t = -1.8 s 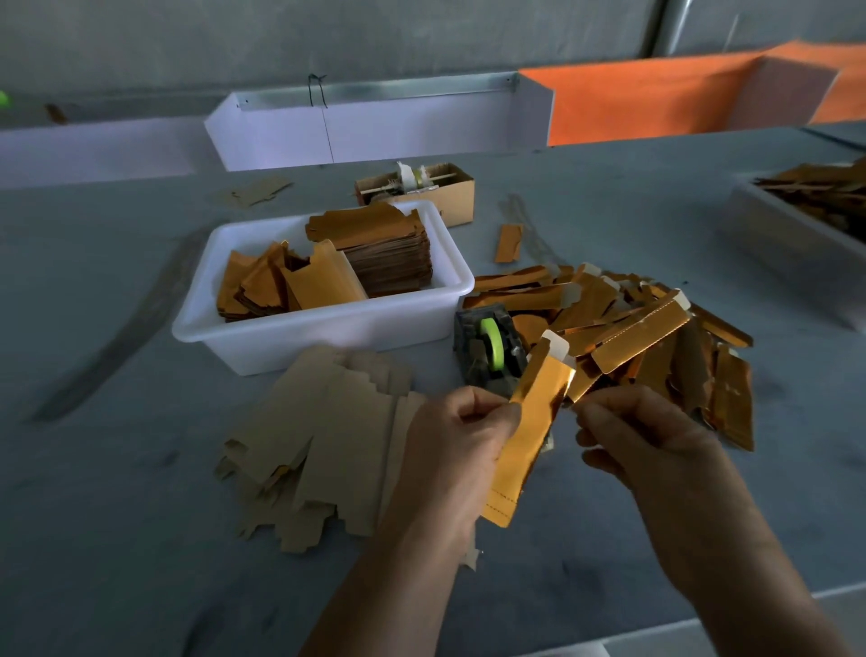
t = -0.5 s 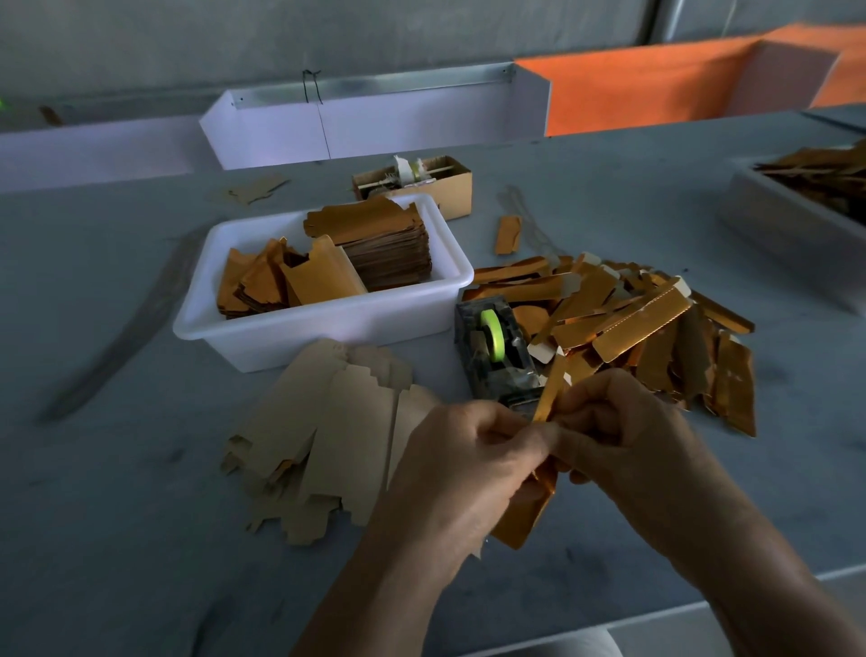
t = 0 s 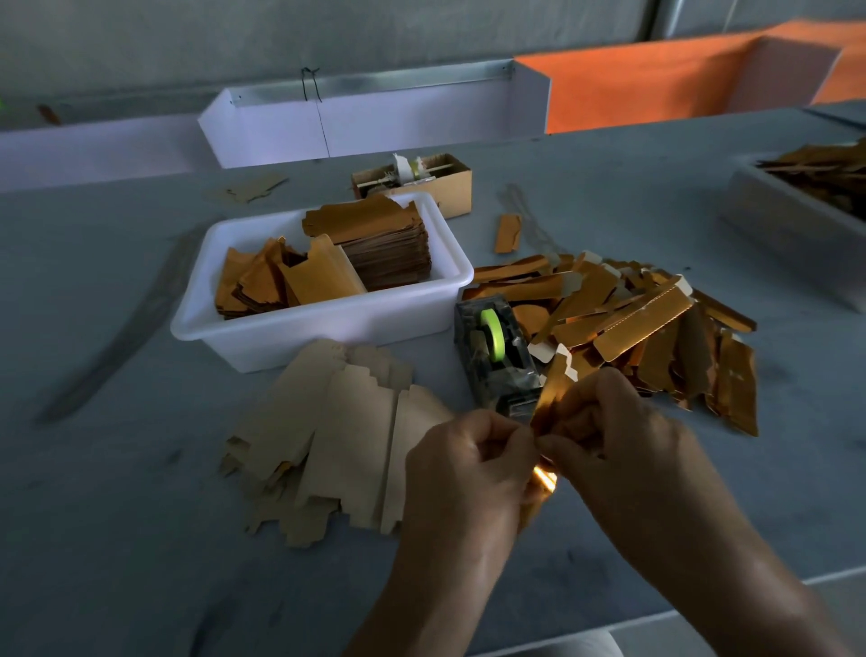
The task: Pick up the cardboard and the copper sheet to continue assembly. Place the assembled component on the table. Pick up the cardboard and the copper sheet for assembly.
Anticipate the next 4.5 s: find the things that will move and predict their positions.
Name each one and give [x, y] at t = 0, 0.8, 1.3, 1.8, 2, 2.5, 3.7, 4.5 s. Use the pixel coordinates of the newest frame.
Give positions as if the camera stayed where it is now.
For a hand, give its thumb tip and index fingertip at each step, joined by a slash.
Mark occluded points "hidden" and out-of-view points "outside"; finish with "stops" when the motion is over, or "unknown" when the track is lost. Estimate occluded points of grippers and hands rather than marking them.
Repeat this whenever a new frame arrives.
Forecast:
copper foil cardboard box: [545, 427] [533, 425] [615, 316] [605, 290] stops
copper foil cardboard box: [349, 442] [349, 442] [349, 442] [354, 407] [355, 405] [406, 423] [468, 432] [499, 484]
left hand: [534, 420]/[545, 440] [506, 417]/[505, 415] [415, 423]/[383, 422] [442, 453]/[377, 441] [422, 441]/[387, 467] [377, 389]/[385, 399] [481, 403]/[501, 431] [495, 440]/[489, 442]
right hand: [532, 426]/[551, 401] [535, 440]/[507, 423] [625, 303]/[608, 310] [610, 385]/[621, 355] [609, 412]/[612, 377] [523, 447]/[516, 428] [472, 448]/[475, 445] [513, 450]/[489, 429]

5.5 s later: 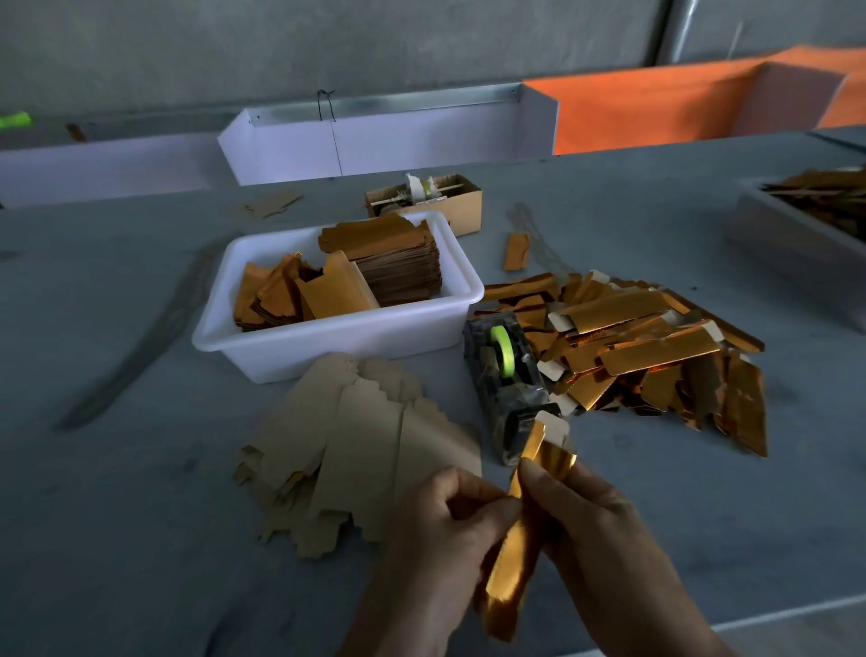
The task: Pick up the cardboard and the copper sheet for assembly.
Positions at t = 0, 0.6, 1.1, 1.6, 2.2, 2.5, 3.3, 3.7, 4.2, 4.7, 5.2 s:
copper foil cardboard box: [524, 526] [471, 459] [524, 442] [525, 426] [537, 426] [536, 431] [544, 452] [549, 438] [527, 435] [562, 397] [635, 362]
copper foil cardboard box: [357, 454] [357, 454] [357, 454] [357, 454] [357, 454] [357, 454] [357, 454] [357, 454] [357, 454] [357, 454] [366, 420]
left hand: [518, 488]/[512, 495] [466, 437]/[476, 450] [514, 418]/[521, 428] [518, 407]/[520, 416] [530, 399]/[529, 407] [532, 422]/[529, 422] [550, 406]/[560, 428] [535, 424]/[551, 434] [514, 425]/[523, 426] [427, 418]/[433, 405] [423, 446]/[386, 452]
right hand: [525, 475]/[503, 486] [525, 381]/[522, 396] [533, 395]/[519, 406] [535, 411]/[538, 426] [549, 420]/[545, 423] [579, 432]/[566, 429] [543, 436]/[561, 414] [537, 427]/[558, 409] [555, 447]/[555, 421] [568, 379]/[550, 379] [641, 360]/[656, 330]

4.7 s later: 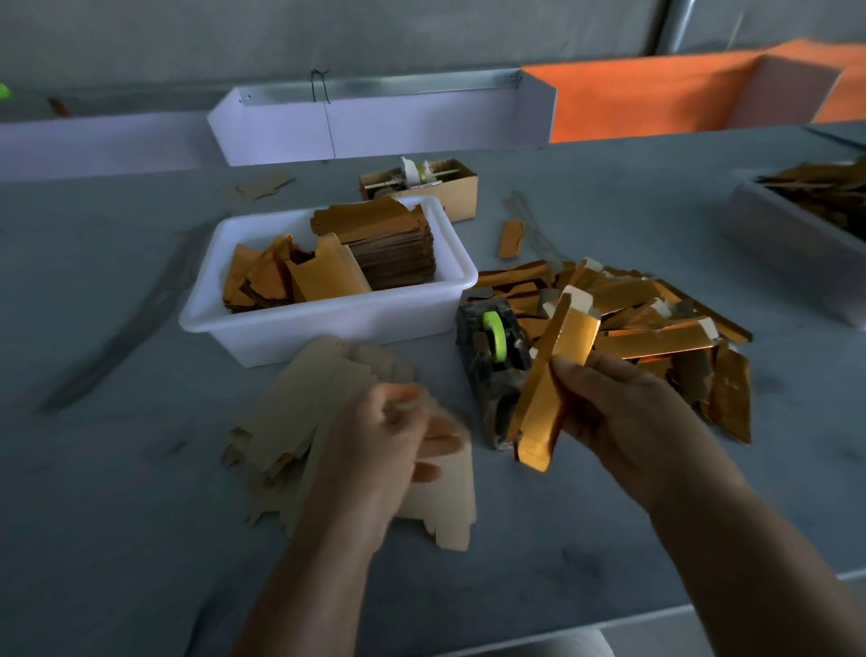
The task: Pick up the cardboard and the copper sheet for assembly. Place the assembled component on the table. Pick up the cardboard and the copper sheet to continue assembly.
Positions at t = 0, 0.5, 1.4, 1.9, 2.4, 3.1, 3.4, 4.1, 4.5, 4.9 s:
copper foil cardboard box: [553, 379] [630, 341] stops
copper foil cardboard box: [338, 406] [358, 402] [455, 431] [476, 414] [478, 391] [513, 474] [520, 450] [529, 492] [468, 393] [502, 396]
left hand: [419, 400]/[425, 388] [414, 429]/[377, 435] [463, 416]/[458, 407] [495, 403]/[483, 398] [497, 400]/[499, 409] [509, 440]/[500, 438] [504, 444]/[512, 430] [513, 469]/[513, 477] [461, 395]/[468, 405] [492, 394]/[503, 401]
right hand: [560, 364]/[542, 363] [633, 345]/[649, 316] [475, 435]/[468, 421] [508, 416]/[496, 422] [488, 451]/[495, 398] [509, 440]/[495, 418] [509, 434]/[503, 416] [532, 441]/[507, 448] [520, 370]/[515, 376] [508, 375]/[506, 385]

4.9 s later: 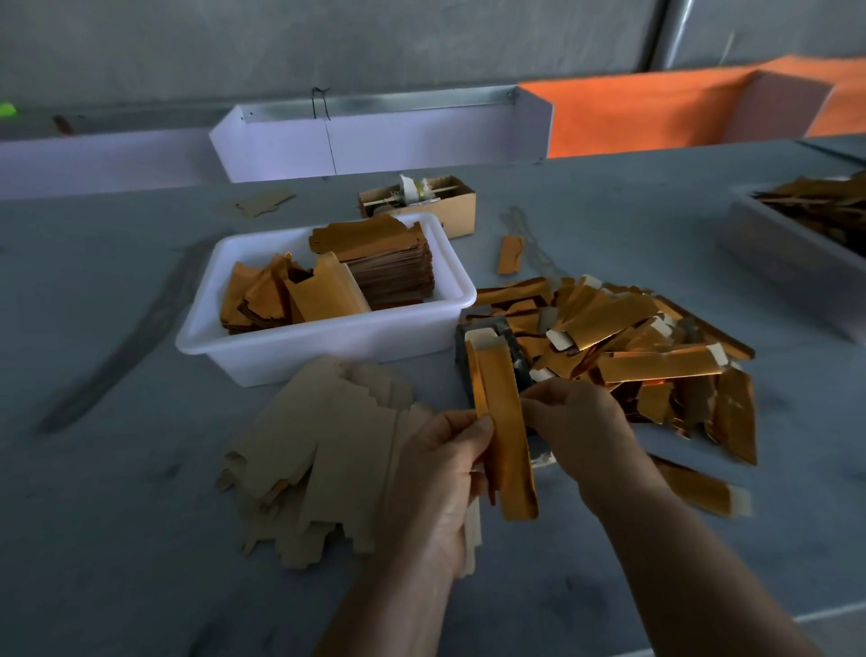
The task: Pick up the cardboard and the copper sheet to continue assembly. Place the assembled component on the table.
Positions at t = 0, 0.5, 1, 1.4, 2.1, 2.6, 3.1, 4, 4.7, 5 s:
copper foil cardboard box: [501, 423] [488, 422] [520, 430] [519, 434] [531, 471] [537, 469] [541, 454] [532, 495] [601, 341] [601, 344]
copper foil cardboard box: [409, 427] [409, 427] [409, 427] [409, 427] [409, 427] [409, 427] [409, 427] [409, 427] [425, 449] [410, 438]
left hand: [490, 418]/[502, 426] [481, 418]/[495, 432] [505, 407]/[510, 417] [512, 411]/[513, 418] [537, 449]/[538, 450] [536, 450]/[542, 462] [523, 460]/[536, 468] [531, 499]/[539, 495] [462, 497]/[414, 430] [418, 471]/[388, 407]
right hand: [507, 397]/[505, 408] [522, 421]/[531, 435] [527, 427]/[526, 437] [559, 428]/[557, 436] [540, 458]/[539, 418] [528, 454]/[546, 430] [518, 454]/[561, 424] [533, 495]/[519, 478] [617, 345]/[627, 316] [569, 461]/[551, 443]

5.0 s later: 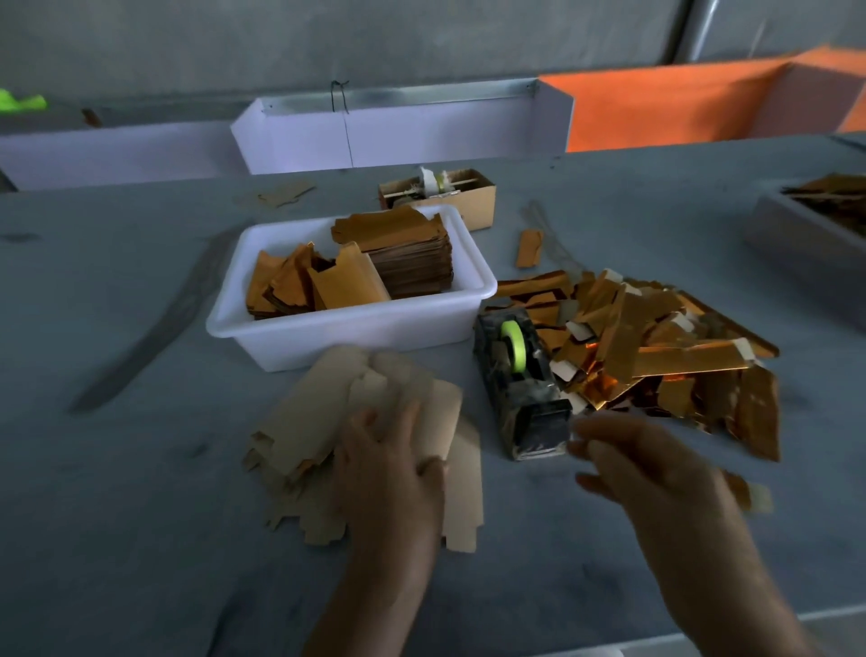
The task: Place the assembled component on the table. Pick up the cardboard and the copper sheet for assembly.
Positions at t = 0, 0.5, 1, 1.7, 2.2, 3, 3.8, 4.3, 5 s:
copper foil cardboard box: [432, 423] [505, 407] [522, 443] [518, 419] [547, 500] [573, 442] [492, 448] [519, 427] [530, 419]
left hand: [437, 456]/[409, 393] [525, 455]/[481, 357] [538, 433]/[516, 427] [524, 427]/[545, 441] [543, 462]/[543, 462] [574, 542]/[558, 492] [481, 427]/[488, 446] [503, 414]/[521, 425] [517, 407]/[530, 422]
right hand: [589, 449]/[571, 430] [519, 428]/[490, 408] [533, 453]/[523, 439] [523, 448]/[517, 438] [545, 455]/[531, 440] [537, 454]/[534, 454] [571, 390]/[568, 394] [531, 391]/[530, 397] [544, 410]/[549, 420]

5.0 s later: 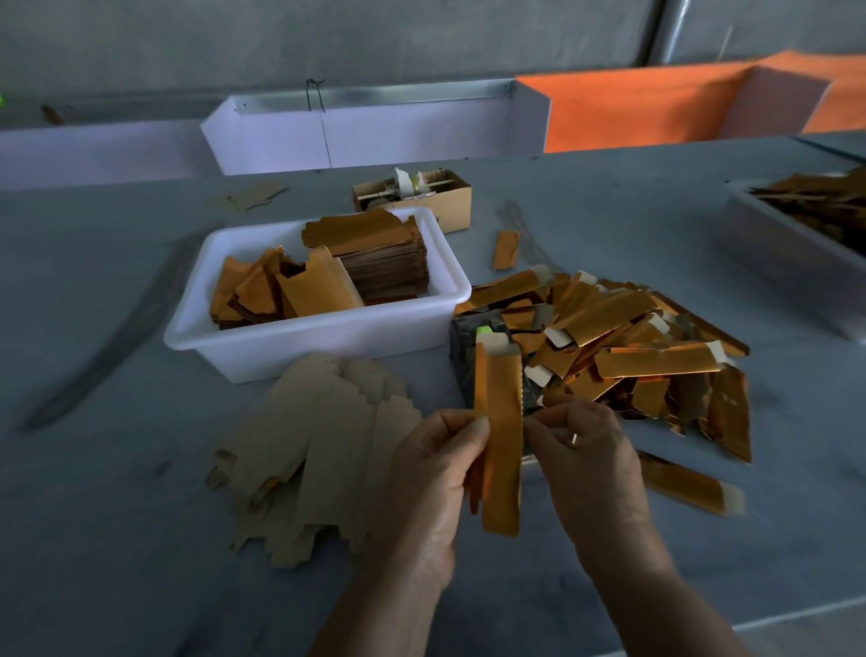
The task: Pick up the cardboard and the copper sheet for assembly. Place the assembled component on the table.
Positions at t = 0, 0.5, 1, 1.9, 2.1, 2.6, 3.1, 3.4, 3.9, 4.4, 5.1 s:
copper foil cardboard box: [499, 433] [515, 432] [515, 430] [438, 418] [457, 404] [539, 409] [541, 404] [544, 406] [480, 377] [531, 399] [523, 408]
left hand: [490, 417]/[504, 432] [504, 403]/[510, 418] [503, 405]/[505, 420] [428, 410]/[446, 407] [446, 394]/[471, 395] [516, 407]/[518, 418] [521, 400]/[518, 409] [520, 409]/[517, 411] [466, 375]/[473, 386] [498, 403]/[496, 399] [503, 405]/[507, 412]
right hand: [519, 418]/[524, 429] [526, 424]/[527, 430] [530, 421]/[532, 432] [531, 423]/[528, 425] [530, 417]/[531, 419] [527, 430]/[529, 434] [553, 455]/[554, 463] [554, 458]/[550, 474] [549, 468]/[551, 485] [546, 467]/[547, 476] [603, 454]/[590, 442]

